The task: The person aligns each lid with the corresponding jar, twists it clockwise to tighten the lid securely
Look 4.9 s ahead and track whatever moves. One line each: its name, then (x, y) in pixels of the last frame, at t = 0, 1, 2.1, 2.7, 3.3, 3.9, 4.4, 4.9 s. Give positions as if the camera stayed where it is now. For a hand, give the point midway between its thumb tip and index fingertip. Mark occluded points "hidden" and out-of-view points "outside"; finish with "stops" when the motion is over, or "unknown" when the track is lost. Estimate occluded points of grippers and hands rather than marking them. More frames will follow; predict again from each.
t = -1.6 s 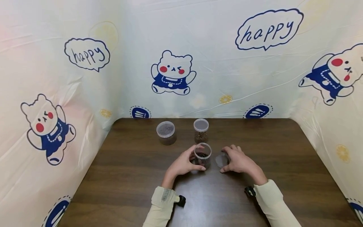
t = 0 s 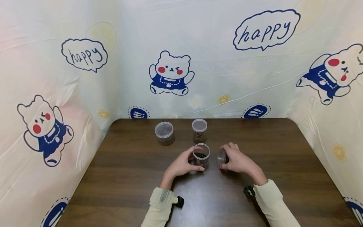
clear round plastic lid: (222, 158) (222, 148) (202, 148) stops
right hand: (215, 157) (212, 150) (196, 150) (194, 152) (194, 152) (196, 149) (195, 150) (193, 151)

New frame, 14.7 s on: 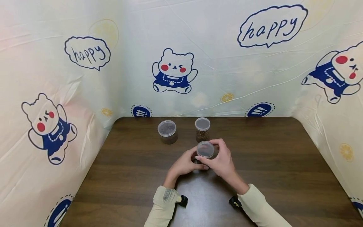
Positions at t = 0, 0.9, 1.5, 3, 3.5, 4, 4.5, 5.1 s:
clear round plastic lid: (205, 149) (205, 149) (205, 149) (205, 147) (205, 149) (207, 147) (214, 142) (226, 137)
clear plastic jar with dark contents: (205, 156) (205, 157) (205, 157) (204, 156) (204, 157) (206, 156) (213, 151) (224, 147)
left hand: (203, 158) (204, 157) (204, 159) (203, 156) (198, 157) (200, 156) (206, 151) (217, 147)
right hand: (198, 150) (197, 149) (197, 150) (198, 149) (199, 153) (201, 152) (208, 147) (220, 143)

